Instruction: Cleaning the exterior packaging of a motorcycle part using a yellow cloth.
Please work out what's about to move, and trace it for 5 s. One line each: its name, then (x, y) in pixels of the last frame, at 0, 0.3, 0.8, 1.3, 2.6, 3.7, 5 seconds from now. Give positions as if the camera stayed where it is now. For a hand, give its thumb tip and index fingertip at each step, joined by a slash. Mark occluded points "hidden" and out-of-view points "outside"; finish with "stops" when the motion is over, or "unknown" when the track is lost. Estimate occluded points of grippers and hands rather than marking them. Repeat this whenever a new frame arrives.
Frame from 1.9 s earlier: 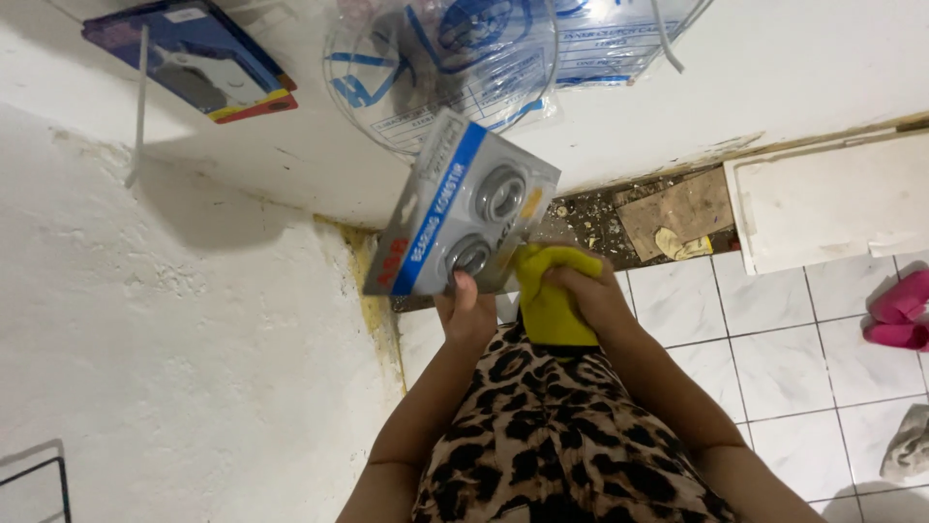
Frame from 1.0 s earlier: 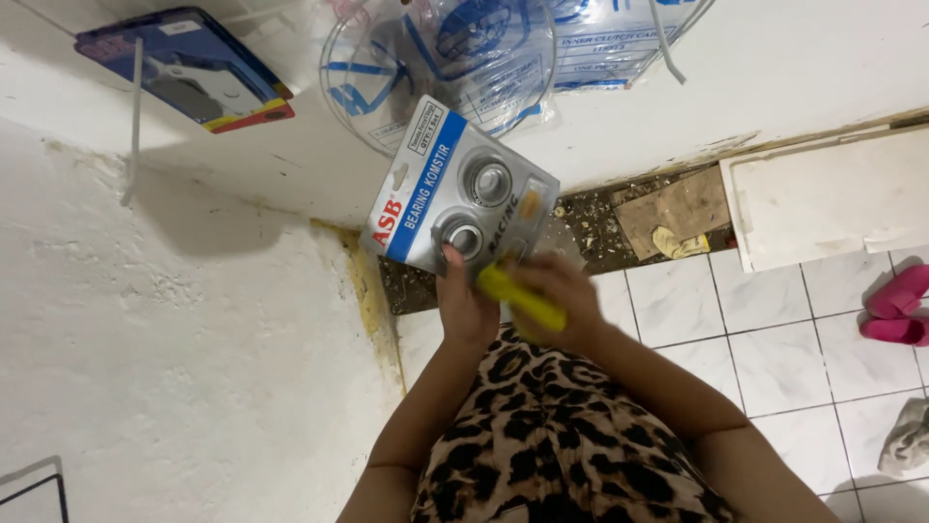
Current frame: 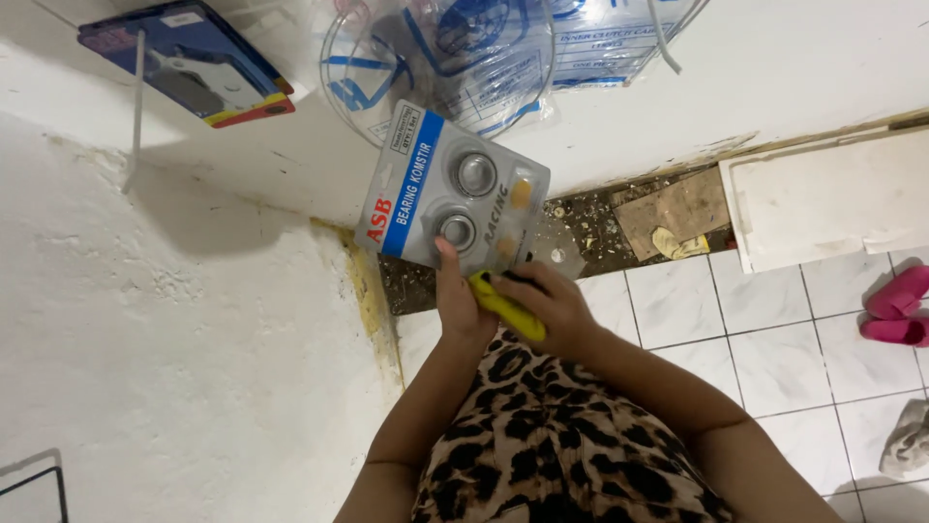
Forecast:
ASB bearing blister pack: (454, 196) (449, 196) (468, 204) (469, 207) (478, 212) (482, 208) (475, 214)
yellow cloth with black edge: (508, 308) (529, 276) (539, 272) (562, 257) (534, 280) (541, 278) (527, 285)
left hand: (438, 245)/(460, 218) (438, 236)/(455, 205) (445, 246)/(459, 219) (439, 247)/(459, 221) (477, 255)/(479, 237) (471, 257)/(477, 234) (469, 239)/(478, 233)
right hand: (497, 303)/(494, 282) (522, 263)/(522, 243) (515, 263)/(521, 243) (550, 234)/(576, 221) (518, 270)/(517, 246) (527, 274)/(525, 248) (518, 274)/(512, 258)

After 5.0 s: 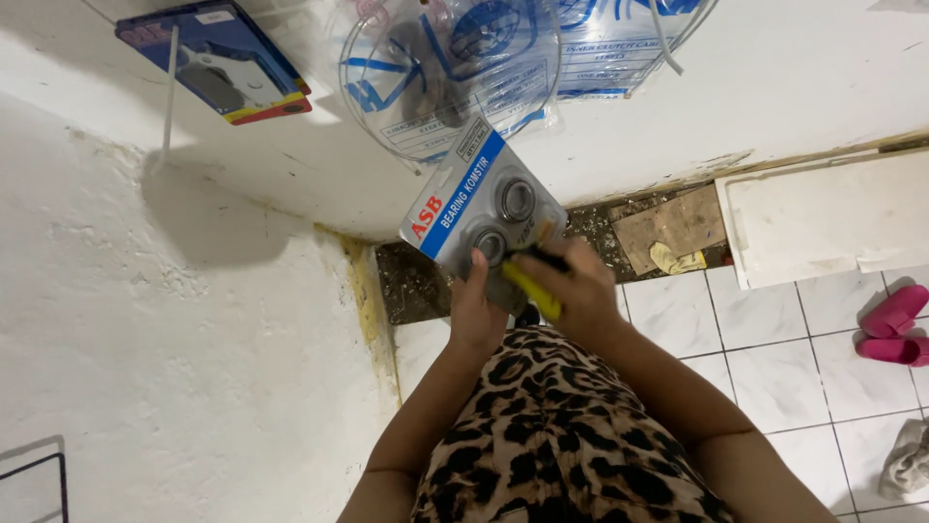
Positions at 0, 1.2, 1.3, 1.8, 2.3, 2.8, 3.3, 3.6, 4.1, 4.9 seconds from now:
ASB bearing blister pack: (483, 214) (482, 216) (473, 209) (473, 195) (480, 194) (489, 201) (493, 209) (496, 204) (491, 205) (479, 207)
yellow cloth with black edge: (533, 285) (539, 269) (530, 286) (570, 267) (578, 261) (586, 267) (598, 261) (610, 254) (622, 242) (593, 262)
left hand: (477, 237)/(485, 232) (502, 266)/(507, 248) (486, 261)/(508, 251) (435, 240)/(473, 210) (442, 240)/(479, 209) (445, 248)/(477, 211) (453, 257)/(486, 219) (453, 254)/(485, 218) (446, 249)/(472, 221) (435, 249)/(464, 222)
right hand: (524, 273)/(519, 257) (530, 260)/(519, 244) (521, 284)/(512, 261) (563, 259)/(557, 241) (569, 246)/(568, 230) (569, 267)/(572, 241) (580, 257)/(578, 232) (595, 250)/(596, 223) (617, 230)/(617, 209) (580, 254)/(580, 232)

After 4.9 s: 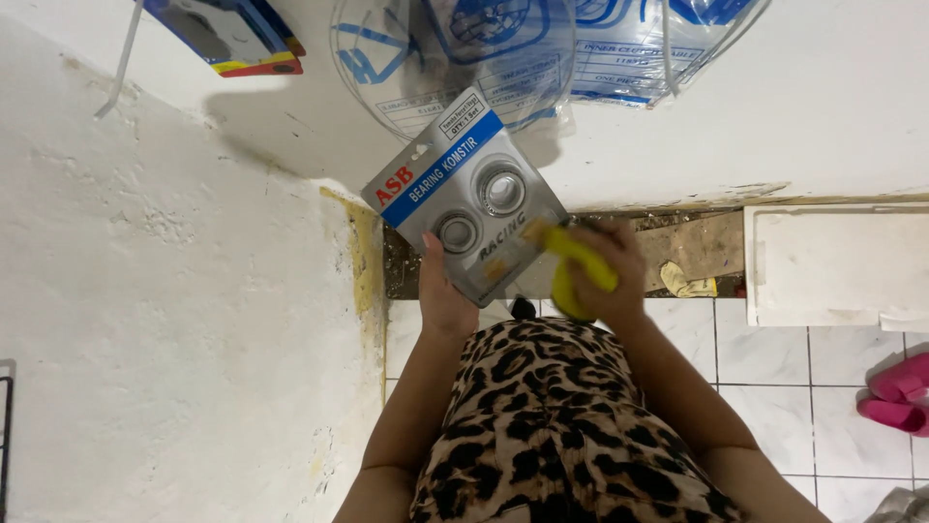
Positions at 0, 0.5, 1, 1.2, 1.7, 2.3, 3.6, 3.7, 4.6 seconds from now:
ASB bearing blister pack: (470, 193) (465, 200) (456, 200) (462, 201) (492, 228) (512, 245) (493, 246) (483, 235) (517, 250)
yellow cloth with black edge: (579, 266) (589, 258) (572, 272) (582, 262) (598, 264) (601, 248) (581, 264) (577, 273) (576, 254)
left hand: (419, 229)/(455, 207) (415, 238)/(449, 215) (403, 236)/(435, 208) (411, 238)/(445, 213) (467, 228)/(445, 239) (504, 245)/(477, 248) (464, 241)/(448, 246) (449, 241)/(443, 243) (502, 275)/(498, 308)
right hand: (567, 255)/(570, 233) (583, 247)/(585, 221) (555, 265)/(555, 243) (573, 249)/(576, 227) (586, 250)/(585, 229) (590, 232)/(585, 219) (570, 243)/(561, 232) (562, 256)/(553, 245) (568, 226)/(558, 218)

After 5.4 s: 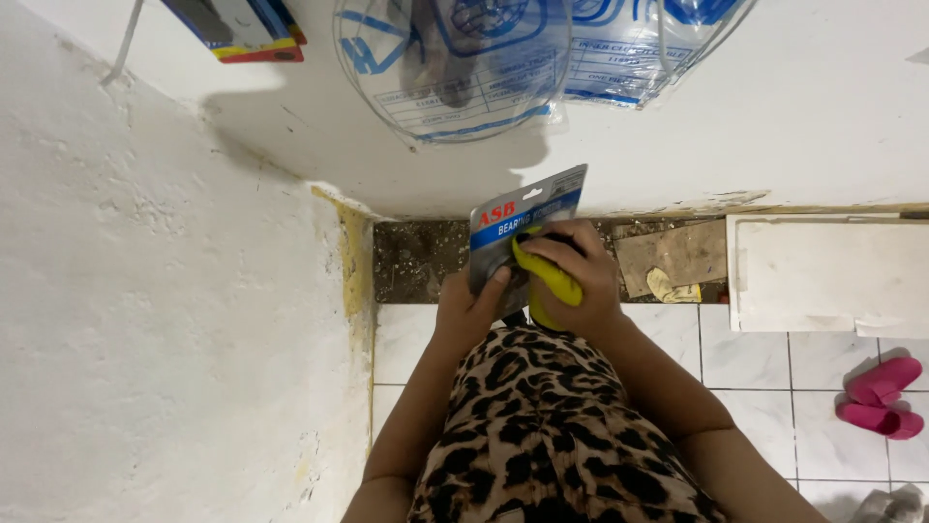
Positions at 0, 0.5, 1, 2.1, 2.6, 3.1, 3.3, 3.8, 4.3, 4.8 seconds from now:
yellow cloth with black edge: (549, 276) (549, 277) (539, 277) (559, 244) (552, 251) (518, 289) (552, 246) (520, 286) (536, 263) (544, 251)
left hand: (506, 266)/(500, 295) (509, 266)/(498, 296) (516, 284)/(503, 286) (522, 278)/(499, 295) (522, 281)/(505, 292) (518, 296)/(496, 299) (526, 290)/(504, 305) (519, 300)/(494, 309) stops
right hand: (535, 256)/(523, 246) (533, 267)/(526, 245) (521, 258)/(513, 240) (554, 215)/(549, 202) (542, 219)/(537, 210) (495, 280)/(492, 268) (538, 227)/(538, 206) (499, 278)/(496, 264) (515, 244)/(512, 225) (529, 232)/(522, 214)

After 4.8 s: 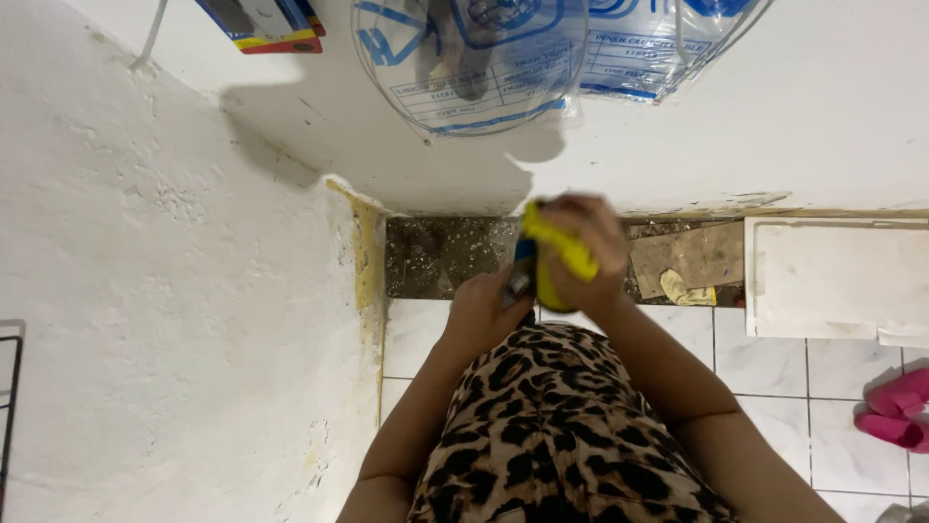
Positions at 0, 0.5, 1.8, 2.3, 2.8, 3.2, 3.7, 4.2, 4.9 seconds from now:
ASB bearing blister pack: (527, 253) (538, 236) (525, 236) (527, 238) (530, 238) (531, 242) (536, 248) (546, 248) (543, 244)
yellow cloth with black edge: (557, 250) (529, 289) (561, 275) (550, 288) (528, 291) (592, 232) (574, 261) (609, 237) (582, 254)
left hand: (536, 299)/(520, 281) (522, 286)/(514, 258) (520, 274)/(507, 282) (528, 282)/(512, 297) (524, 290)/(505, 299) (528, 288)/(513, 294) (533, 288)/(529, 293) (545, 279)/(533, 291) (542, 284)/(528, 297)
right hand: (543, 230)/(537, 213) (518, 295)/(508, 275) (546, 253)/(535, 239) (532, 263)/(525, 250) (509, 275)/(502, 263) (588, 204)/(591, 190) (559, 237)/(556, 221) (601, 212)/(601, 193) (569, 229)/(568, 212)

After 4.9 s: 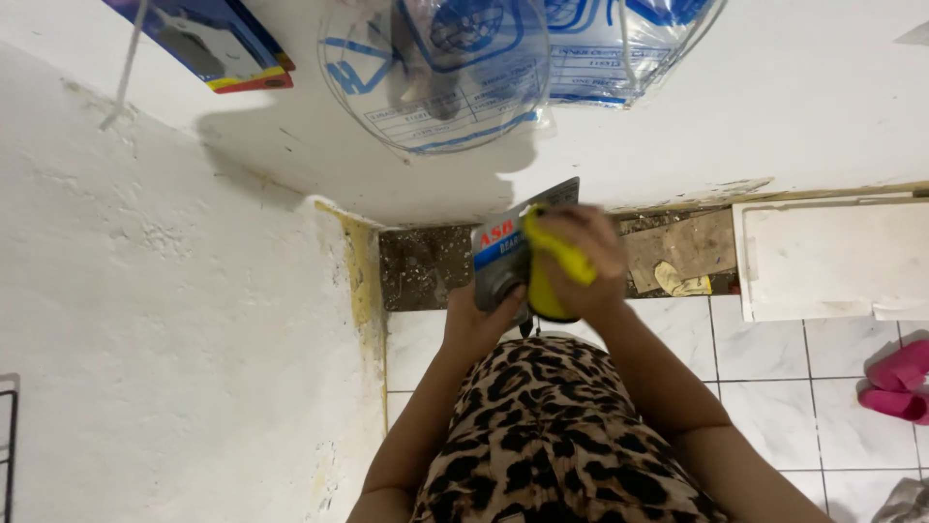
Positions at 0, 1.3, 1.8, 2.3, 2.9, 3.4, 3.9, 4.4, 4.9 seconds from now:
ASB bearing blister pack: (517, 253) (487, 227) (505, 211) (475, 231) (481, 223) (471, 221) (475, 222) (462, 229) (433, 213)
yellow cloth with black edge: (555, 260) (516, 222) (476, 251) (492, 239) (454, 284) (470, 278) (478, 277) (531, 249) (500, 268)
left hand: (519, 292)/(507, 305) (490, 270)/(474, 279) (490, 279)/(472, 284) (477, 277)/(470, 277) (464, 277)/(458, 274) (466, 274)/(451, 274) (472, 278)/(452, 277) (461, 272)/(454, 284) (440, 251)/(436, 244)
right hand: (540, 237)/(537, 221) (509, 200)/(503, 172) (452, 248)/(448, 226) (477, 223)/(471, 205) (439, 287)/(427, 272) (447, 266)/(438, 250) (454, 255)/(449, 252) (522, 225)/(510, 206) (492, 252)/(482, 234)

